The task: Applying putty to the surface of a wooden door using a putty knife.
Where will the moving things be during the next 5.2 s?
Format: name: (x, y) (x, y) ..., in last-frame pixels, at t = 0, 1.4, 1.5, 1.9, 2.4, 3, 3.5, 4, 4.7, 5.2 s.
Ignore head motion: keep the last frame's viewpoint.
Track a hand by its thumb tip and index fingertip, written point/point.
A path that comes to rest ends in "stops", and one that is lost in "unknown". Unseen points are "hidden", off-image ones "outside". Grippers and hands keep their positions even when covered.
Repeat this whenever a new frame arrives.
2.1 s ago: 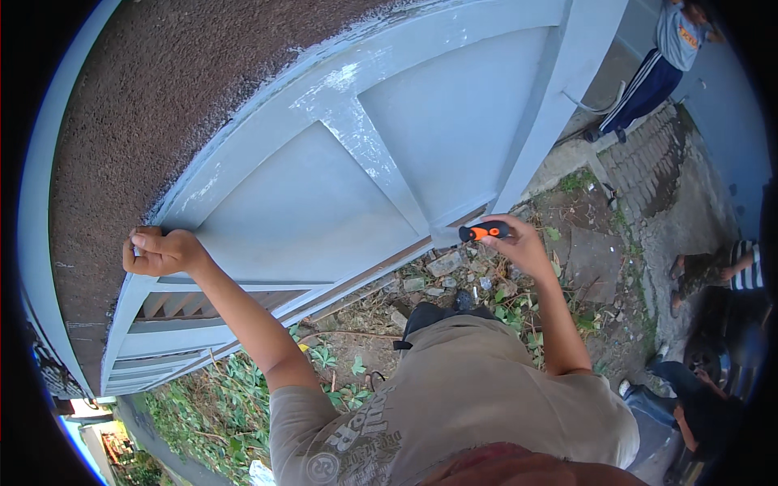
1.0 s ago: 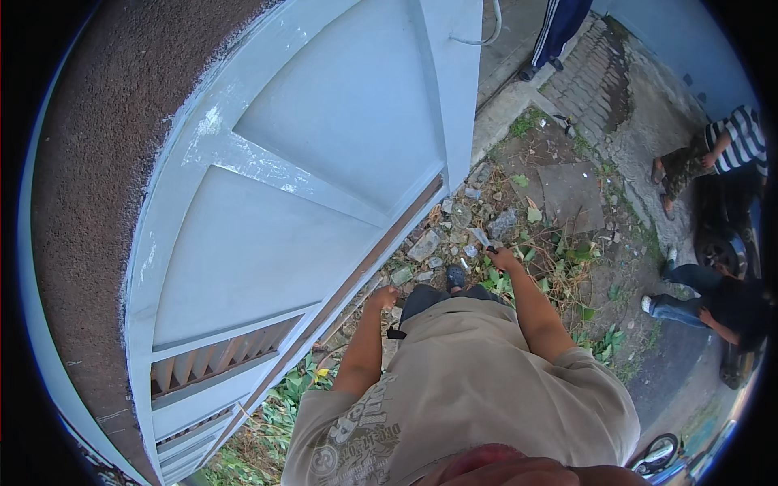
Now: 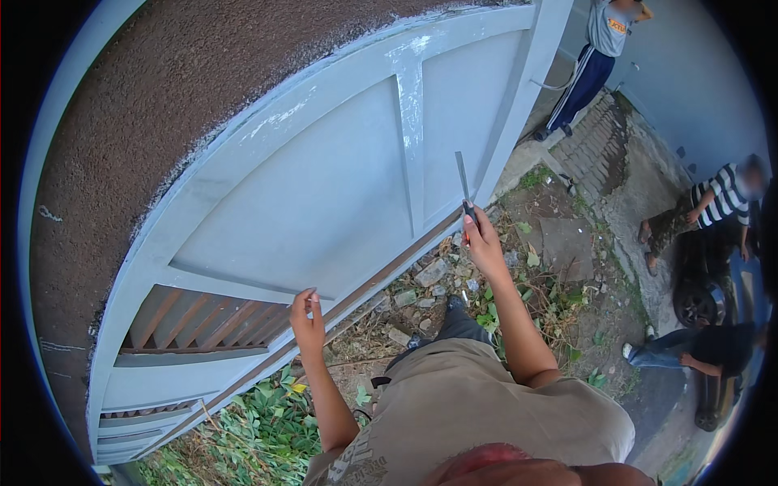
putty knife with black and orange handle: (467, 200) (423, 293) (430, 270) (459, 122) (394, 96) (441, 57) (430, 67) (418, 95) (409, 92) (436, 93)
left hand: (314, 298)/(313, 293) (122, 236)/(121, 231) (125, 238)/(124, 233) (128, 241)/(127, 237) (128, 243)/(127, 240) (125, 235)/(121, 236) stops
right hand: (467, 218)/(463, 209) (420, 293)/(420, 297) (421, 280)/(422, 280) (448, 143)/(475, 105) (375, 109)/(412, 77) (421, 66)/(452, 51) (419, 72)/(450, 54) (406, 100)/(428, 80) (395, 93)/(421, 76) (424, 98)/(446, 71)

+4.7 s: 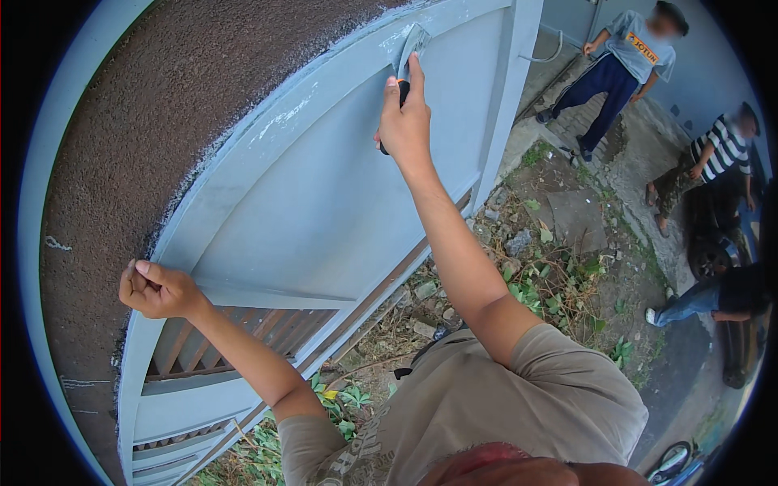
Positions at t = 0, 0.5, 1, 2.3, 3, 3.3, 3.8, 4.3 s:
putty knife with black and orange handle: (404, 80) (429, 79) (426, 79) (445, 85) (462, 33) (454, 26) (451, 18) (421, 28)
left hand: (139, 263)/(132, 266) (140, 264)/(133, 267) (137, 262)/(129, 269) (141, 267)/(133, 272) (134, 283)/(128, 282) (128, 292)/(123, 287) (129, 299)/(123, 290) (132, 309)/(124, 295)
right hand: (391, 83)/(412, 63) (418, 84)/(435, 55) (415, 86)/(430, 57) (433, 89)/(446, 59) (466, 35)/(494, 41) (454, 26)/(483, 29) (447, 20)/(473, 21) (427, 26)/(452, 21)

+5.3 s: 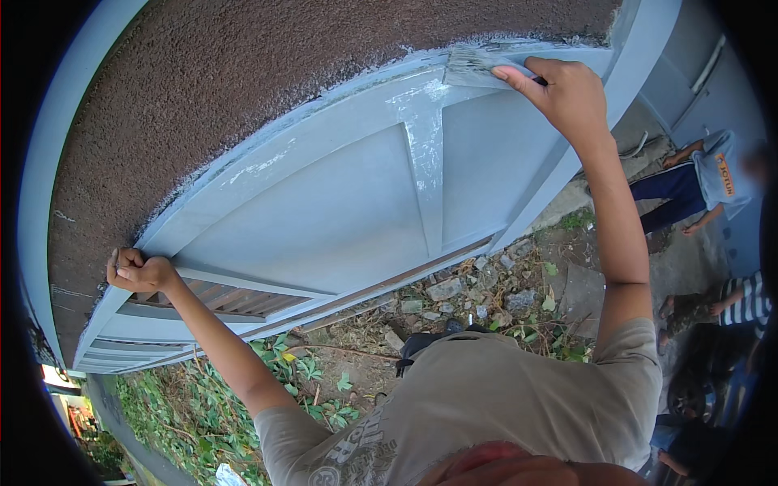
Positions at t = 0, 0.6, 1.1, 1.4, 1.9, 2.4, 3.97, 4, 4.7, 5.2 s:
putty knife with black and orange handle: (504, 73) (486, 79) (514, 187) (489, 246) (530, 212) (505, 212) (535, 85) (534, 84) (535, 91) (514, 86)
right hand: (506, 79)/(547, 87) (479, 87)/(522, 94) (511, 180)/(518, 203) (486, 264)/(485, 252) (531, 234)/(522, 215) (527, 230)/(538, 212) (627, 73)/(601, 77) (625, 73)/(599, 77) (630, 86)/(603, 85) (635, 90)/(602, 88)

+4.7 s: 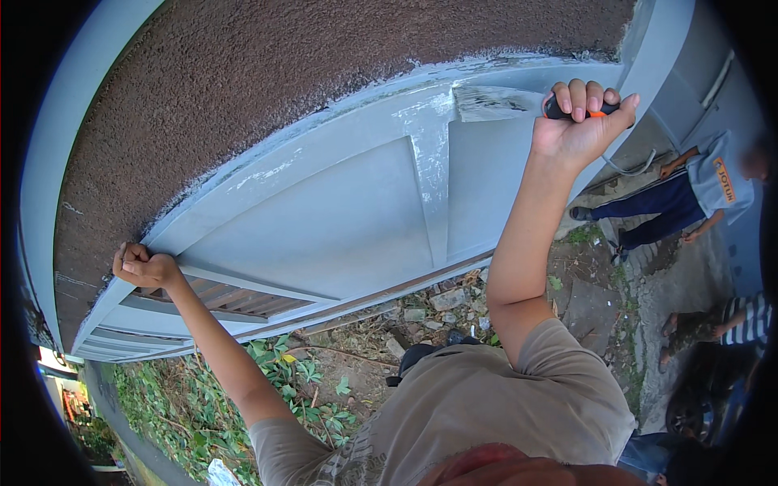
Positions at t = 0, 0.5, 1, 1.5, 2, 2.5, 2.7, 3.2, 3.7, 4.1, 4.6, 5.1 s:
putty knife with black and orange handle: (542, 106) (521, 100) (585, 129) (495, 120) (548, 139) (516, 79) (582, 107) (558, 122) (507, 122) (479, 204) (454, 120) (440, 142)
right hand: (639, 102)/(610, 101) (643, 107)/(610, 104) (683, 144)/(649, 134) (645, 110)/(588, 108) (652, 121)/(610, 120) (672, 88)/(611, 71) (701, 128)/(643, 102) (669, 103)/(589, 94) (674, 112)/(579, 111) (530, 140)/(509, 168) (670, 157)/(596, 149) (566, 122)/(549, 137)

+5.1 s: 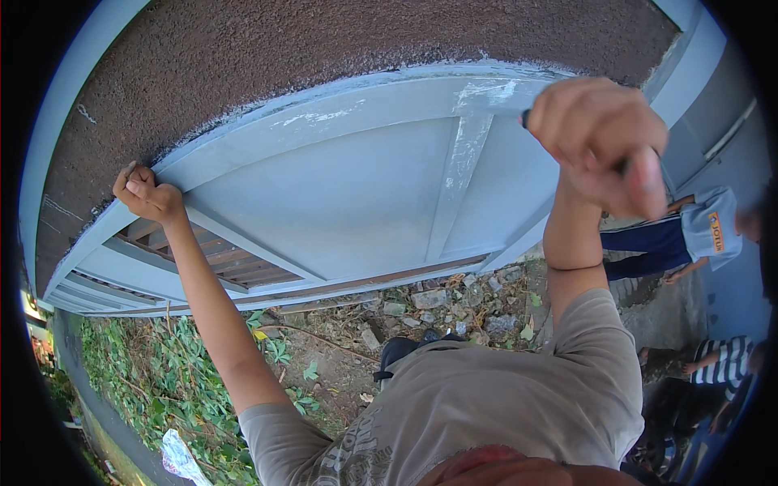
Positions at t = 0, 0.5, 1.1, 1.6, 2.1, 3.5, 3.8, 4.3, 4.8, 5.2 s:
putty knife with black and orange handle: (526, 119) (534, 183) (453, 271) (636, 178) (521, 114) (544, 72) (521, 83) (537, 87) (599, 143) (544, 94)
right hand: (629, 126)/(606, 137) (519, 189)/(512, 185) (447, 263)/(449, 244) (740, 273)/(698, 273) (649, 130)/(611, 155) (655, 15)/(620, 62) outside/(612, 54) (665, 42)/(614, 88) (718, 207)/(673, 203) (652, 65)/(613, 85)

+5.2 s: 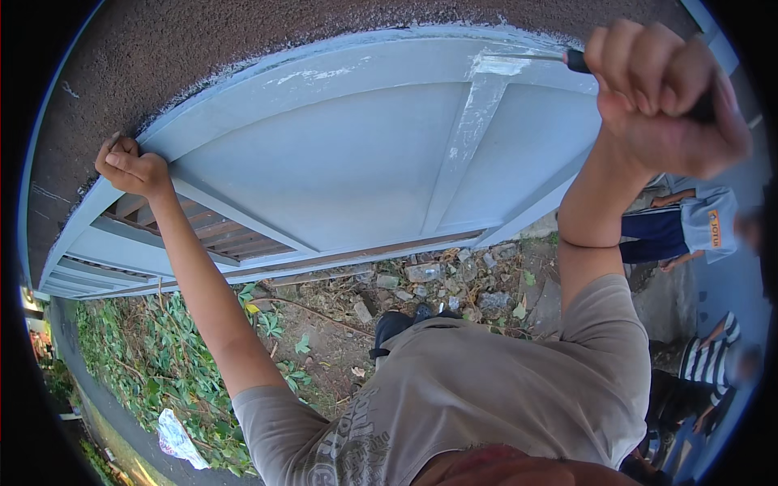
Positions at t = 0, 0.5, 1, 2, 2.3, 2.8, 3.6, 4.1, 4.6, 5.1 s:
putty knife with black and orange handle: (569, 60) (551, 64) (621, 93) (630, 105) (623, 98) (519, 66) (551, 62) (588, 62) (586, 63) (529, 82)
right hand: (683, 48)/(641, 60) (707, 88)/(672, 104) unknown

